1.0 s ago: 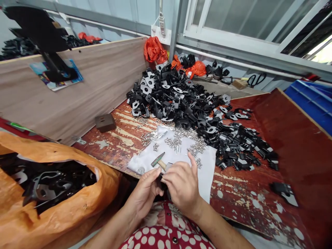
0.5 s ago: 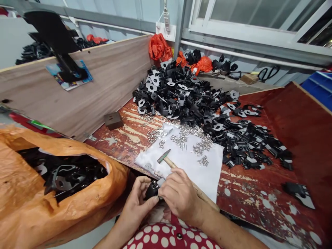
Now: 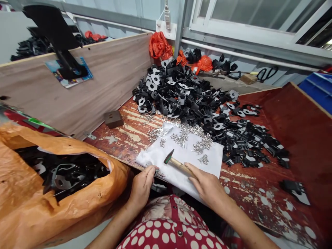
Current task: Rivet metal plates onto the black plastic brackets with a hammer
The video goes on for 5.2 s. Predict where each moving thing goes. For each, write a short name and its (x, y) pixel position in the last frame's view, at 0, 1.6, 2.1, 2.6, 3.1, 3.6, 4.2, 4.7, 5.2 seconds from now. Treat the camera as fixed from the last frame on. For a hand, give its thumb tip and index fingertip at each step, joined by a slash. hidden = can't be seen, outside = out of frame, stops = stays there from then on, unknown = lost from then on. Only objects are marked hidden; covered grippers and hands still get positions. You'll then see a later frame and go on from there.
wooden-handled hammer: (183, 168) (188, 176) stops
black plastic bracket: hidden (216, 122) (199, 142) (175, 170) (194, 171) (191, 175) (183, 173) (182, 169) (179, 173)
small black clip: hidden hidden hidden (264, 160) (195, 174) (190, 176) hidden hidden hidden
right hand: (193, 178)/(186, 167) (222, 122)/(215, 123) (213, 167)/(206, 162) (264, 165)/(256, 160) (200, 171)/(195, 171) (197, 175)/(192, 175) (204, 160)/(203, 161) (204, 161)/(205, 164) (184, 174)/(185, 169)

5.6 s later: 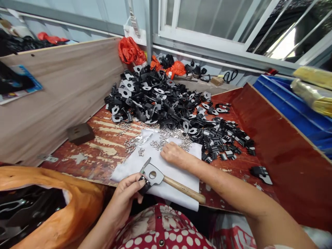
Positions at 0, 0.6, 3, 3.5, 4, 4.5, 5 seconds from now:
black plastic bracket: hidden hidden hidden (202, 128) (167, 192) (168, 191) (172, 185)
small black clip: hidden hidden hidden hidden hidden (222, 154) (189, 171)
left hand: (145, 182)/(143, 190) (147, 173)/(149, 178) unknown
right hand: (165, 153)/(164, 158) (151, 178)/(151, 183) (173, 166)/(172, 167) (204, 132)/(198, 129) (210, 161)/(205, 157) (222, 158)/(217, 151) (193, 173)/(186, 170)

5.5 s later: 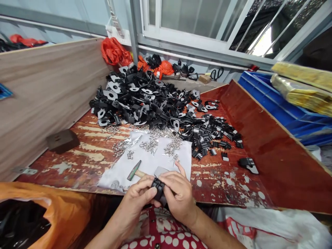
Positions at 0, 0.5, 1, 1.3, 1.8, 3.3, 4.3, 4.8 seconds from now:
black plastic bracket: (160, 183) (147, 178) (144, 181) (138, 179) (129, 179) (140, 181) (138, 179) (136, 183)
left hand: (158, 189)/(161, 189) (146, 186)/(148, 190) (140, 187)/(141, 189) (135, 187)/(136, 188) (133, 197)/(135, 194) (135, 186)/(134, 194) (131, 177)/(138, 181) (131, 183)/(132, 189)
right hand: (166, 184)/(156, 181) (172, 154)/(168, 150) (180, 138)/(176, 139) (175, 150)/(171, 151) (147, 179)/(147, 181) (174, 155)/(171, 159) (140, 181)/(140, 186) (139, 190)/(135, 197)

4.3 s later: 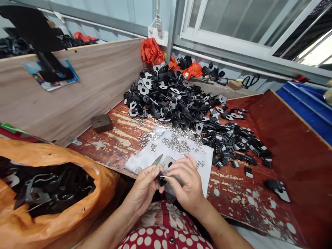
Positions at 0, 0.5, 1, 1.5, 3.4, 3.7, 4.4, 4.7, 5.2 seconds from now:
wooden-handled hammer: (174, 176) (174, 176) (172, 176) (172, 185) (192, 177) stops
black plastic bracket: (166, 172) (163, 175) (135, 196) (147, 188) hidden hidden hidden hidden hidden
black plastic bracket: hidden hidden hidden hidden (179, 166) (182, 170) (190, 180) (186, 180) (175, 176)
small black clip: hidden hidden hidden hidden hidden (233, 160) (190, 183) (185, 183) hidden
left hand: (161, 168)/(164, 173) (160, 174)/(158, 180) (131, 183)/(137, 179) (144, 175)/(147, 184) (170, 168)/(168, 158) unknown
right hand: (169, 174)/(169, 179) (165, 182)/(161, 187) (179, 183)/(180, 182) (180, 190)/(172, 176) (187, 159)/(182, 148) (229, 165)/(227, 162) (195, 178)/(188, 176) (192, 181)/(183, 176) (188, 173)/(184, 170)

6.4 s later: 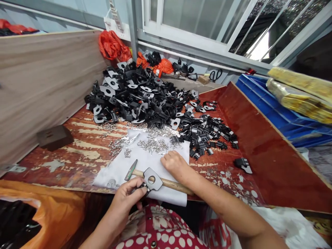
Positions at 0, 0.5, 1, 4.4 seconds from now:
black plastic bracket: (150, 181) (144, 176) (143, 175) hidden
left hand: (148, 187)/(142, 196) (135, 172)/(141, 179) (138, 174)/(141, 177) (146, 184)/(145, 180)
right hand: (167, 159)/(165, 164) (158, 173)/(155, 177) (146, 184)/(138, 189) (212, 155)/(207, 152)

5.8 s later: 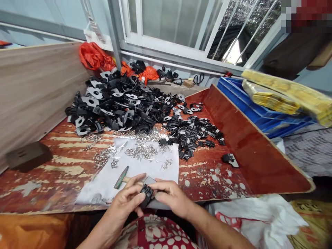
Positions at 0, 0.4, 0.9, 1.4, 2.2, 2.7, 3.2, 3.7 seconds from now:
wooden-handled hammer: (143, 185) (143, 185) (143, 185) (143, 185) (143, 185) (143, 185) (141, 184) (132, 197)
black plastic bracket: (147, 190) (146, 184) (144, 184) (132, 185) (130, 183) (127, 184) (83, 233) (111, 213)
left hand: (148, 193)/(150, 196) (144, 193)/(144, 193) (143, 189)/(137, 200) (122, 184)/(127, 187) (124, 183)/(128, 184) (122, 185)/(122, 191) (77, 218)/(89, 211) (101, 201)/(109, 209)
right hand: (155, 189)/(146, 190) (170, 152)/(170, 155) (157, 170)/(155, 172) (155, 165)/(151, 167) (133, 187)/(130, 194) (126, 195)/(120, 204) (144, 187)/(147, 185) (144, 200)/(132, 187)

